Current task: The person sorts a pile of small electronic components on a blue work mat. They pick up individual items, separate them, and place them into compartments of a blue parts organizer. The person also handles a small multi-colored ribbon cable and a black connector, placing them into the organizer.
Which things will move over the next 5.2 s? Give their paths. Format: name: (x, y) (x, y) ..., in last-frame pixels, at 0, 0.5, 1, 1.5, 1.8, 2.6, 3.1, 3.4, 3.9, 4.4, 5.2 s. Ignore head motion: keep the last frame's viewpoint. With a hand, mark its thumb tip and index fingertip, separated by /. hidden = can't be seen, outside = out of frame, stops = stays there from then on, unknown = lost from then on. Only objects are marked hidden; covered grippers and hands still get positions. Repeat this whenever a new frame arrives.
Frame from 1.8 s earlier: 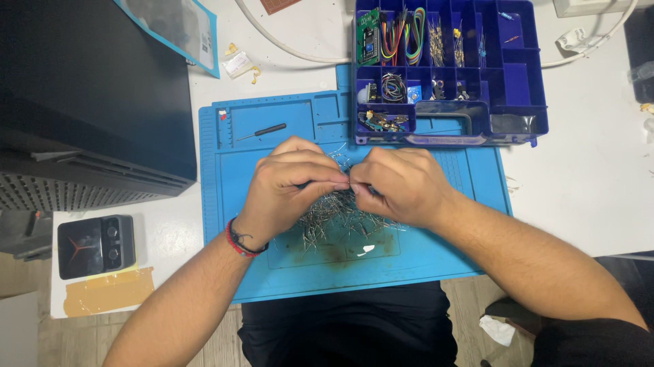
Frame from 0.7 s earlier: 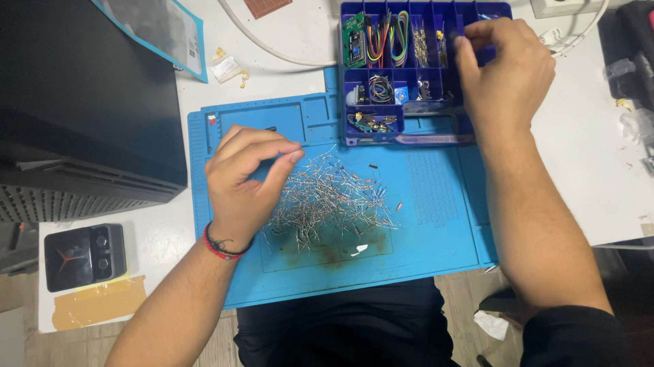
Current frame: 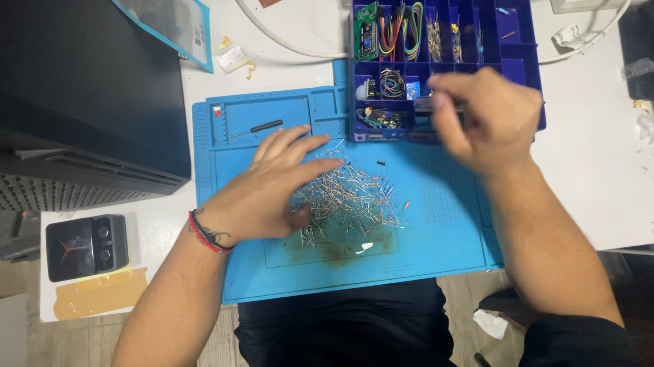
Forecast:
small black component: (381, 163) (380, 164) hidden hidden hidden hidden hidden hidden hidden hidden (386, 143)
left hand: (307, 210)/(340, 166) (319, 203)/(325, 197) (330, 197)/(335, 180) (336, 198)/(335, 175) (339, 202)/(336, 180) (339, 201)/(344, 187) (337, 202)/(346, 196) (340, 206)/(346, 204) (331, 188)/(328, 183) (328, 181)/(329, 177) (325, 181)/(326, 175)
right hand: (440, 90)/(436, 84) (386, 172)/(394, 166) (378, 173)/(385, 168) (366, 176)/(352, 165) (354, 171)/(353, 161) (370, 168)/(360, 161) (366, 162)/(363, 157) (361, 175)/(352, 169) (367, 174)/(360, 176) (359, 170)/(364, 180) (396, 139)/(395, 139)

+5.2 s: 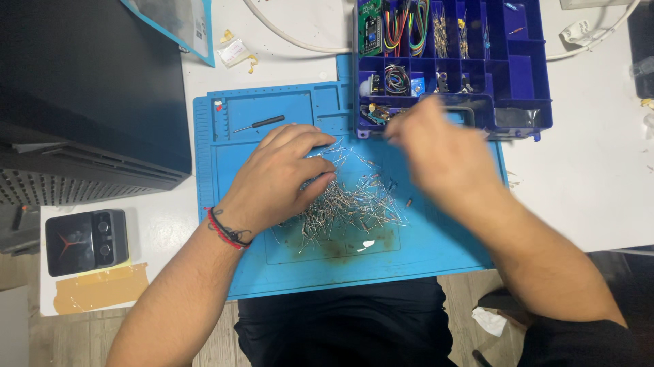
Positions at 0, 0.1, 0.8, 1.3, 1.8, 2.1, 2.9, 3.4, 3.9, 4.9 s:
small black component: (390, 139) (429, 100) (492, 55) (519, 56) (495, 61) (493, 61) (454, 71) (478, 58) (471, 69) hidden
right hand: (400, 135)/(399, 135) (454, 95)/(445, 86) (501, 52)/(505, 52) (530, 56)/(531, 57) (504, 62)/(508, 58) (501, 60)/(506, 57) (465, 66)/(464, 67) (488, 56)/(488, 50) (480, 68)/(477, 62) (521, 52)/(526, 23)

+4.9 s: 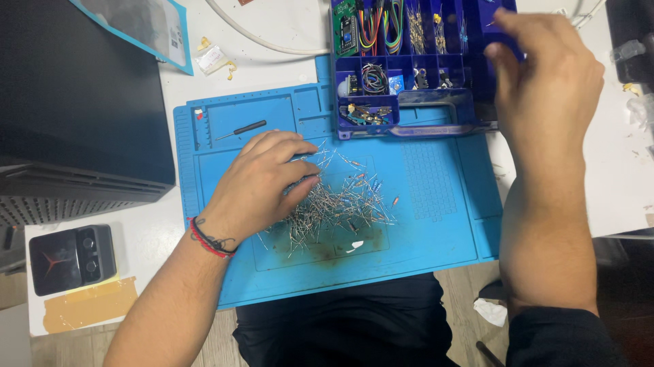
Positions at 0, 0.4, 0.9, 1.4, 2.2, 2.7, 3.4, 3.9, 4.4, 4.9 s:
pile of small wire-leaded components: (327, 203) (327, 203) (323, 189) (328, 197) (333, 200) stops
left hand: (318, 182)/(315, 176) (318, 243)/(327, 158) (317, 196)/(318, 153) (315, 199)/(324, 186) (319, 202)/(324, 184) (317, 199)/(320, 183) (317, 193)/(315, 188) stops
right hand: (495, 45)/(498, 17) (372, 183)/(371, 149) (342, 217)/(327, 161) (358, 176)/(352, 172) (365, 174)/(369, 164) (489, 46)/(508, 74) (422, 146)/(469, 165) (409, 177)/(425, 145) (423, 155)/(424, 147) (427, 157)/(430, 165)

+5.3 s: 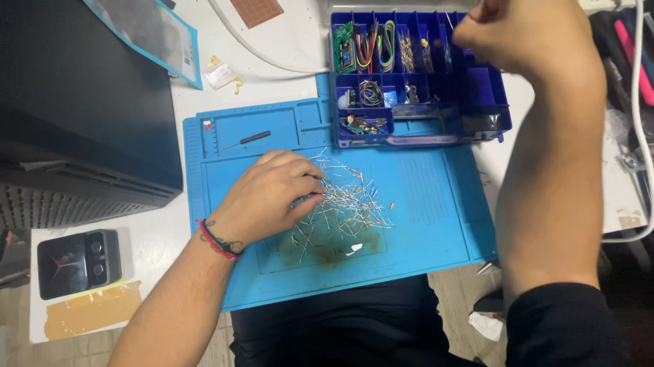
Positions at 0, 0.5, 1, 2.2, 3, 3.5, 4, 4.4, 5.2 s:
small leaded resistor: hidden hidden hidden (328, 181) (328, 182) (329, 177) (334, 168) (332, 179) (331, 182)
left hand: (322, 201)/(319, 195) (321, 199)/(317, 190) (318, 206)/(318, 194) (322, 183)/(325, 178) (319, 181)/(322, 179) (319, 178)/(323, 178) (310, 171)/(316, 167) (324, 181)/(326, 175) (326, 179)/(327, 179)
right hand: (473, 35)/(483, 47) (475, 22)/(483, 38) (354, 165)/(380, 162) (331, 178)/(338, 179) (333, 180)/(333, 180) (334, 182)/(334, 173) (340, 167)/(340, 169) (336, 174)/(336, 176) (334, 182)/(337, 181)

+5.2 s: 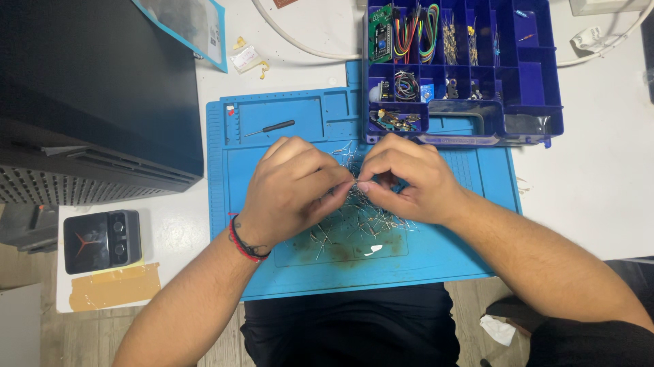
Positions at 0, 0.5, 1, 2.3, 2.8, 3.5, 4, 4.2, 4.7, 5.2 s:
small leaded resistor: (356, 181) (357, 185) (376, 151) hidden hidden hidden hidden hidden hidden hidden
small dark diode: hidden hidden hidden hidden hidden (348, 168) (359, 173) stops
left hand: (350, 178)/(351, 179) (352, 181)/(351, 180) (333, 156)/(335, 156) (330, 166)/(329, 150) (334, 157)/(335, 153) (342, 168)/(344, 171) (359, 180)/(355, 169) (363, 185)/(359, 170) (357, 177)/(358, 170) (355, 174)/(362, 171)
right hand: (358, 182)/(362, 181) (359, 183)/(361, 184) (382, 151)/(383, 153) (491, 56)/(541, 69) (384, 147)/(380, 131) (355, 171)/(355, 165) (361, 172)/(366, 174) stops

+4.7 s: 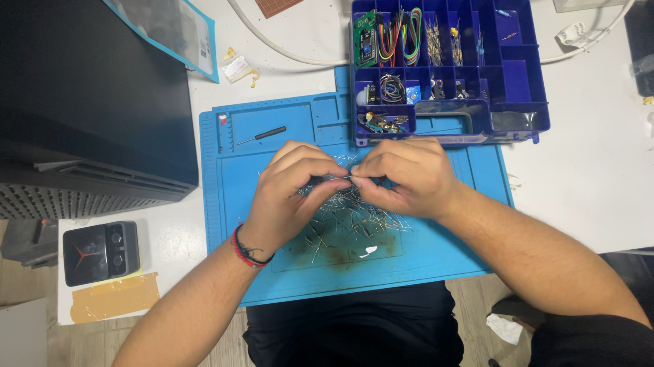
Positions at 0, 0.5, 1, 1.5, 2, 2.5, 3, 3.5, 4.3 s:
left hand: (347, 180)/(346, 173) (344, 177)/(350, 174) (344, 178)/(348, 174) (343, 176)/(346, 174) (342, 175)/(347, 176) (341, 171)/(346, 169) (337, 167)/(339, 166) (336, 170)/(340, 169) (339, 173)/(343, 170)
right hand: (353, 171)/(358, 178) (353, 173)/(354, 177) (353, 169)/(353, 172) (351, 165)/(352, 165) (349, 165)/(351, 167) stops

